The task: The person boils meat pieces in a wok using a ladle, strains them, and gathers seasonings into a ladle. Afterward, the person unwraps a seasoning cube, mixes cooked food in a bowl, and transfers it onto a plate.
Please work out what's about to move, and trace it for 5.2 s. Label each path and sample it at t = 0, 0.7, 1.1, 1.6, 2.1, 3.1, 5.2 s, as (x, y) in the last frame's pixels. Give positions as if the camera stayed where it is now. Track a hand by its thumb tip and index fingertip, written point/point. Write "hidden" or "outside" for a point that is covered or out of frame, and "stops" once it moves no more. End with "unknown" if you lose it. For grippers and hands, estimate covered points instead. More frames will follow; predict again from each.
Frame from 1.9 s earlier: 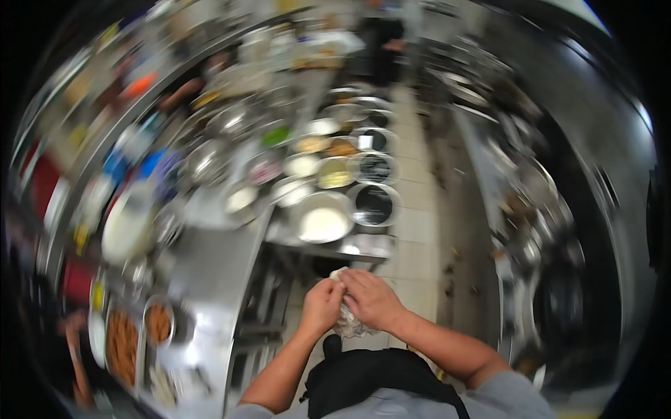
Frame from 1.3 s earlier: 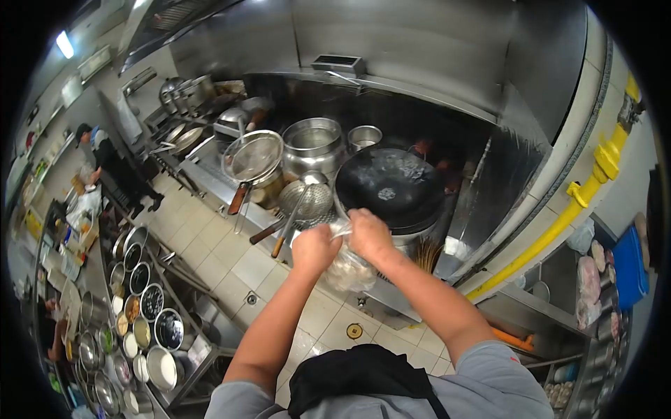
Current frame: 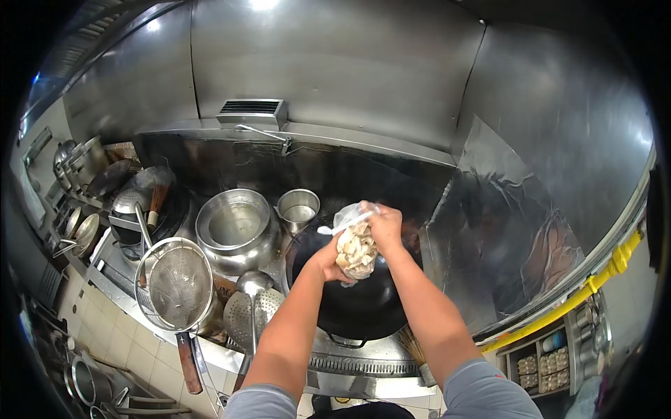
clear plastic bag: (354, 237) (348, 244) (354, 227) (361, 228) (363, 235) outside outside
meat pieces: (356, 251) (351, 267) (352, 277) (361, 282) stops
left hand: (350, 229)/(366, 241) (325, 232)/(339, 231) (342, 232)/(338, 221) (349, 212)/(351, 223) (353, 235)/(357, 224) (460, 400)/(458, 392) outside
right hand: (362, 205)/(362, 213) (368, 231)/(361, 231) (364, 219)/(356, 217) (376, 222)/(372, 221) (379, 241)/(373, 233) unknown

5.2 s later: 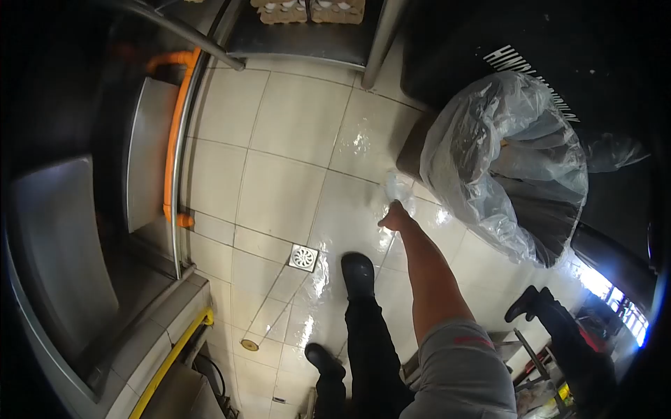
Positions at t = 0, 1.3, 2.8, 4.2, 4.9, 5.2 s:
left hand: outside/(250, 418) outside outside outside outside outside
right hand: (378, 223)/(384, 211) outside unknown

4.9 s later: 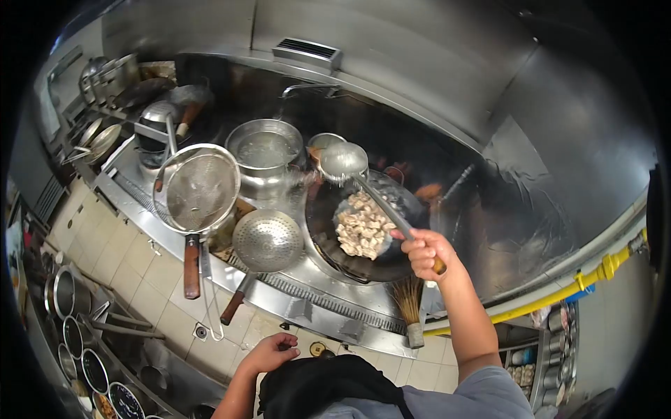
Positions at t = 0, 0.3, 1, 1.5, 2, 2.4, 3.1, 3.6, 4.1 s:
meat pieces: (365, 224) (365, 224) (363, 226) (352, 212) (352, 212) (352, 212) (367, 222) (368, 224) (374, 225)
long-handled steel ladle: (380, 201) (425, 218) (404, 286) (356, 180) (264, 162) (344, 171) (407, 244) (402, 258) (404, 281)
left hand: (297, 351)/(295, 341) (318, 343)/(317, 333) (319, 334)/(317, 326) (282, 342)/(283, 333) (255, 356)/(255, 347) (280, 341)/(280, 330) (315, 344)/(317, 333) (322, 340)/(321, 330) (342, 273)/(341, 267)
right hand: (413, 231)/(398, 233) (432, 258)/(433, 260) (434, 349)/(438, 328) (384, 245)/(385, 247) (275, 170)/(279, 173) (383, 196)/(368, 200) (412, 283)/(414, 280) (428, 312)/(428, 309) (434, 334)/(438, 332)

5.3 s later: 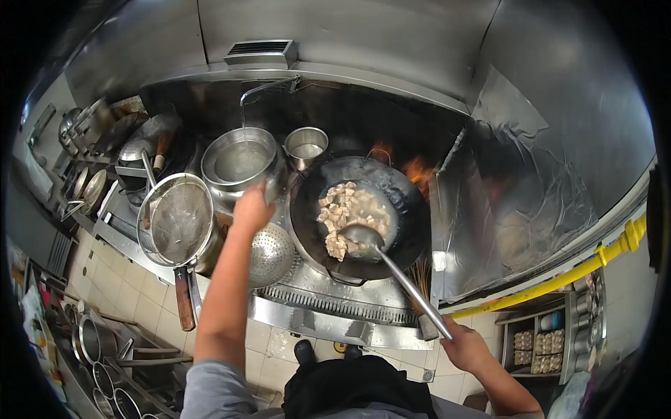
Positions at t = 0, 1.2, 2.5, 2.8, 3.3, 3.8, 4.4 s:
meat pieces: (349, 217) (353, 221) (347, 218) (347, 218) (347, 218) (336, 231) (356, 212)
long-handled steel ladle: (399, 277) (380, 247) (249, 171) (309, 170) (413, 213) (380, 266) (394, 281)
left hand: (273, 208)/(266, 185) (367, 286)/(353, 286) (275, 357)/(273, 350) (302, 349)/(299, 340) (334, 350)/(332, 341) (332, 348)/(330, 340) (337, 338)/(335, 330)
right hand: (441, 338)/(444, 312) (412, 305)/(416, 285) (270, 174)/(264, 182) (353, 184)/(335, 193) (430, 263)/(431, 257) (412, 306)/(406, 303) (436, 342)/(438, 314)

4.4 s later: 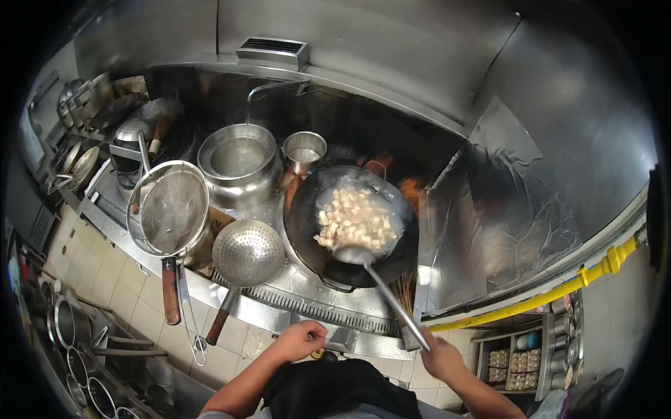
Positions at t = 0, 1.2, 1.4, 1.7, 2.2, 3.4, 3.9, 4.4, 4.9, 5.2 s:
meat pieces: (354, 220) (357, 227) (356, 219) (345, 229) (345, 230) (328, 270) (299, 272) (277, 262) (256, 257) (249, 255)
long-handled steel ladle: (385, 290) (393, 260) (416, 234) (389, 261) (391, 266) (390, 206) (338, 211) (294, 199) (238, 185) (205, 166)
black wok: (351, 226) (351, 226) (351, 226) (351, 226) (351, 226) (345, 254) (333, 265) (329, 254) (324, 234) (309, 216)
left hand: (326, 342)/(323, 335) (337, 356)/(333, 347) (323, 357)/(320, 349) (322, 356)/(318, 348) (328, 346)/(325, 338) (377, 347)/(365, 347) (375, 362)/(361, 365) (377, 344)/(362, 350) (327, 336)/(315, 344) (326, 340)/(314, 351)
right hand: (422, 351)/(426, 324) (418, 315)/(421, 294) (418, 294)/(423, 280) (403, 298)/(403, 297) (403, 323)/(404, 309) (438, 226)/(443, 221) (410, 217)/(405, 208) (356, 191)/(354, 186) (282, 162)/(285, 154) (249, 136)/(248, 126)

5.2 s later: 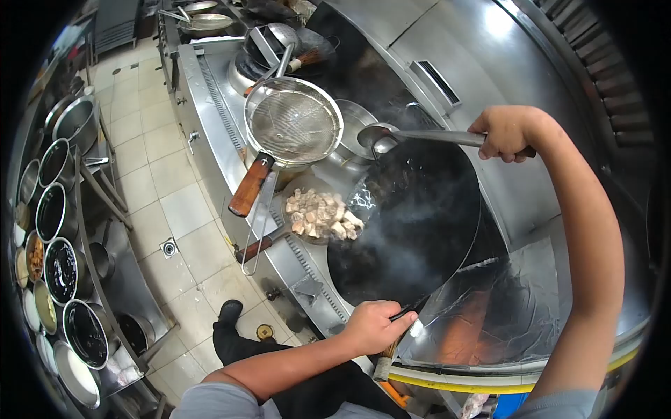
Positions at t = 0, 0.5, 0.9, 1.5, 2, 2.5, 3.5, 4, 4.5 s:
long-handled steel ladle: (430, 136) (472, 182) (472, 179) (382, 151) (426, 184) (459, 289) (522, 293) (438, 165) (377, 148)
black wok: (405, 223) (423, 255) (410, 259) (405, 246) (410, 249) (427, 261) (463, 210) (416, 246) (414, 238)
left hand: (416, 316)/(386, 323) (413, 326)/(392, 327) (395, 322)/(388, 316) (387, 306)/(384, 306) (389, 307)/(382, 306) (403, 309)/(387, 306) (459, 246)/(437, 247) (384, 320)/(377, 316) (383, 302)/(382, 302)
right hand: (492, 159)/(478, 147) (518, 214)/(509, 198) (480, 217)/(481, 221) (382, 163)/(383, 169) (445, 218)/(433, 215) (461, 326)/(457, 329) (509, 344)/(506, 339) (445, 191)/(449, 198) (385, 158)/(385, 164)

